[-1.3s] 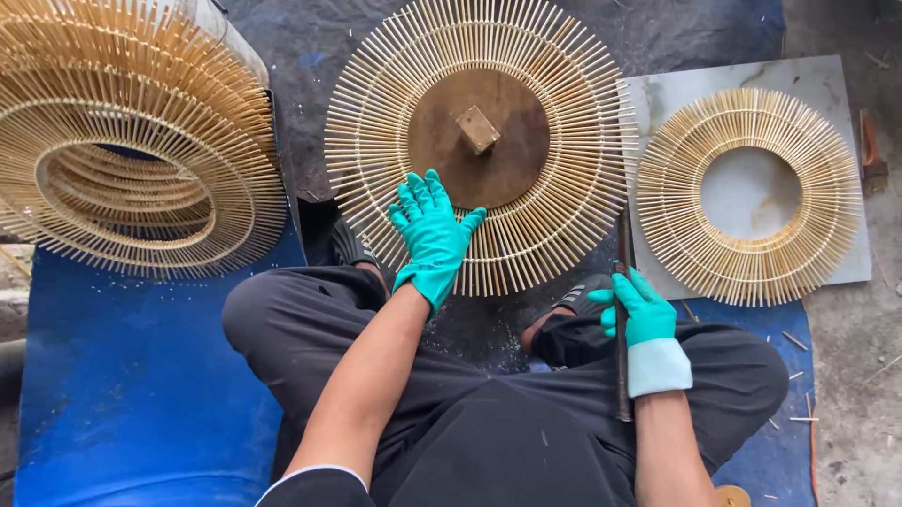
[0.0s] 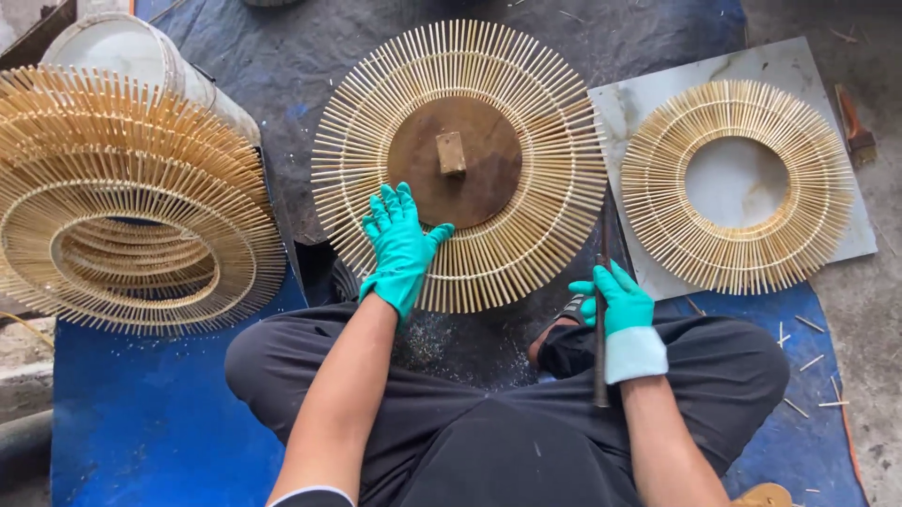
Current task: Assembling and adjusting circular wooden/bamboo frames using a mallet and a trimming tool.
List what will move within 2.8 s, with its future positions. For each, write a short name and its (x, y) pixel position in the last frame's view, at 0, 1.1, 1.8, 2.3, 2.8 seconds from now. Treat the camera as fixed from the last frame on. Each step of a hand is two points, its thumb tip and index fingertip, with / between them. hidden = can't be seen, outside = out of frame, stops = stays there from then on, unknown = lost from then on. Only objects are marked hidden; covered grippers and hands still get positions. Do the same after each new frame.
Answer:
large spoked bamboo ring frame: (458, 165) (464, 147) (471, 156) (465, 151) (473, 146)
brown wooden disc with center block: (454, 161) (461, 147) (467, 155) (462, 150) (469, 144)
long dark metal bar tool: (602, 307) (578, 281) (588, 288) (626, 293) (618, 297)
left hand: (453, 229)/(398, 183) (440, 216)/(403, 165) (436, 220)/(407, 165) (465, 221)/(412, 174) (466, 220)/(420, 167)
right hand: (600, 270)/(599, 257) (561, 267)/(560, 275) (573, 271)/(571, 279) (622, 262)/(625, 243) (622, 258)/(627, 240)

